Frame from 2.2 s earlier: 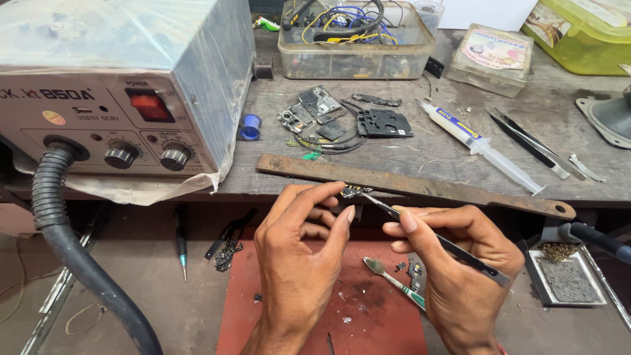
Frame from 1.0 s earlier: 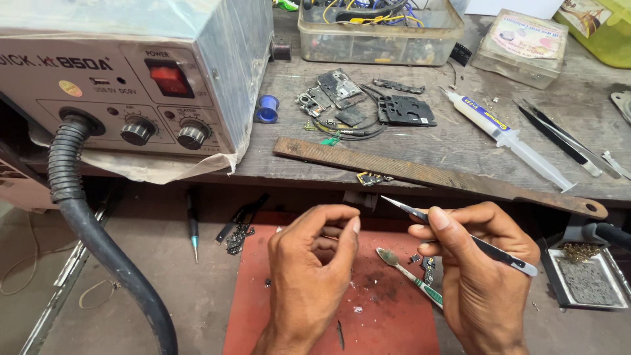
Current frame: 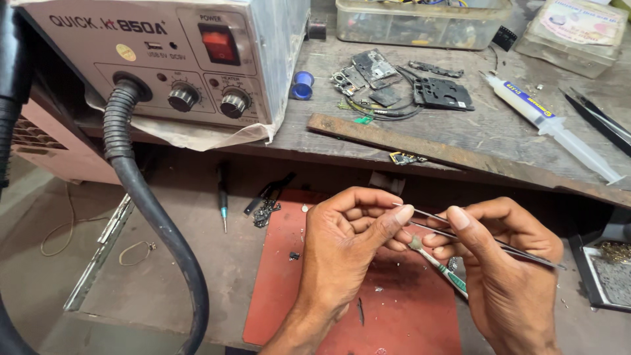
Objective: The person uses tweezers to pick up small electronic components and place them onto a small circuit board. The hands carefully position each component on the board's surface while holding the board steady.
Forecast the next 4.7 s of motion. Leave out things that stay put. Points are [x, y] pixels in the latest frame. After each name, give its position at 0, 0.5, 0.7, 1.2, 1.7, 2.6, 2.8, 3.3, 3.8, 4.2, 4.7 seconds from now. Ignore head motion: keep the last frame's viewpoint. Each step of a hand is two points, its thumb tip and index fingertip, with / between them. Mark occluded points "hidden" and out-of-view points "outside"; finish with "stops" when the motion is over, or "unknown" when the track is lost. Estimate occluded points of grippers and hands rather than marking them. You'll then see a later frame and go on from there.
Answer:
metal tweezers: [479, 240] [477, 226] [470, 224] [475, 230] [495, 242] [515, 272] [510, 275] [510, 281] [505, 288] [494, 292] [495, 285]
left hand: [402, 212]/[401, 205] [378, 203]/[391, 206] [370, 203]/[388, 211] [382, 217]/[392, 217] [378, 223]/[390, 216] [415, 255]/[421, 243] [422, 261]/[428, 248] [417, 260]/[424, 256] [408, 249]/[411, 244] [405, 252]/[412, 238] [400, 249]/[404, 238]
right hand: [461, 217]/[457, 214] [466, 215]/[455, 208] [475, 212]/[455, 209] [478, 217]/[455, 218] [493, 233]/[475, 227] [500, 270]/[492, 257] [488, 275]/[485, 262] [479, 281]/[481, 266] [475, 289]/[477, 271] [465, 289]/[471, 276] [467, 287]/[470, 273]

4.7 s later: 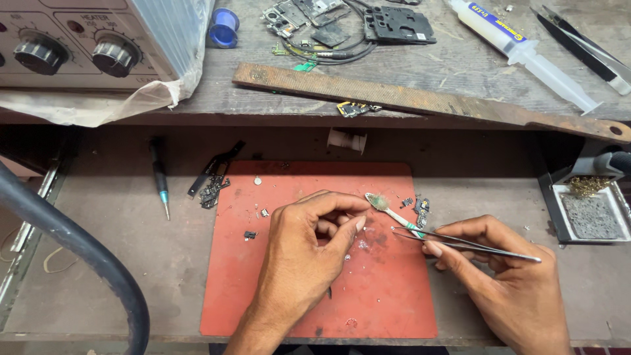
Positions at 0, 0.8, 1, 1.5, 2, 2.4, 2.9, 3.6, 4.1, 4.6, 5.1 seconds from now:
metal tweezers: [466, 245] [464, 256] [463, 254] [462, 251] [457, 262] [439, 298] [457, 267] [455, 266] [457, 261] [463, 249] [462, 253]
left hand: [361, 220]/[366, 207] [361, 221]/[366, 207] [361, 220]/[366, 207] [362, 220]/[367, 207] [361, 223]/[368, 209] [361, 222]/[368, 208] [362, 222]/[365, 208] [362, 222]/[366, 210] [360, 226]/[369, 210] [364, 223]/[369, 209] [369, 232]/[375, 210]
right hand: [438, 251]/[440, 234] [435, 255]/[440, 238] [434, 254]/[438, 236] [434, 251]/[437, 236] [430, 255]/[437, 239] [419, 292]/[407, 267] [427, 258]/[440, 242] [427, 258]/[437, 242] [428, 256]/[437, 239] [437, 252]/[437, 235] [435, 254]/[436, 238]

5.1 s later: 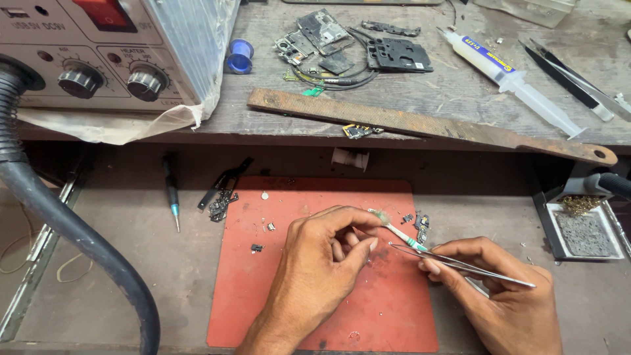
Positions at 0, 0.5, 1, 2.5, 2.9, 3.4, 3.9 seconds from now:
metal tweezers: [461, 266] [460, 263] [457, 268] [473, 289] [472, 291] stops
left hand: [372, 245]/[378, 223] [372, 246]/[379, 223] [372, 244]/[376, 222] [378, 235]/[378, 216] [381, 236]/[376, 211] [375, 231]/[370, 206] [381, 229]/[376, 207]
right hand: [436, 267]/[437, 252] [435, 265]/[438, 249] [429, 263]/[433, 253] [434, 263]/[450, 255] [434, 275]/[449, 259] [447, 279]/[459, 258] [448, 281]/[464, 266]

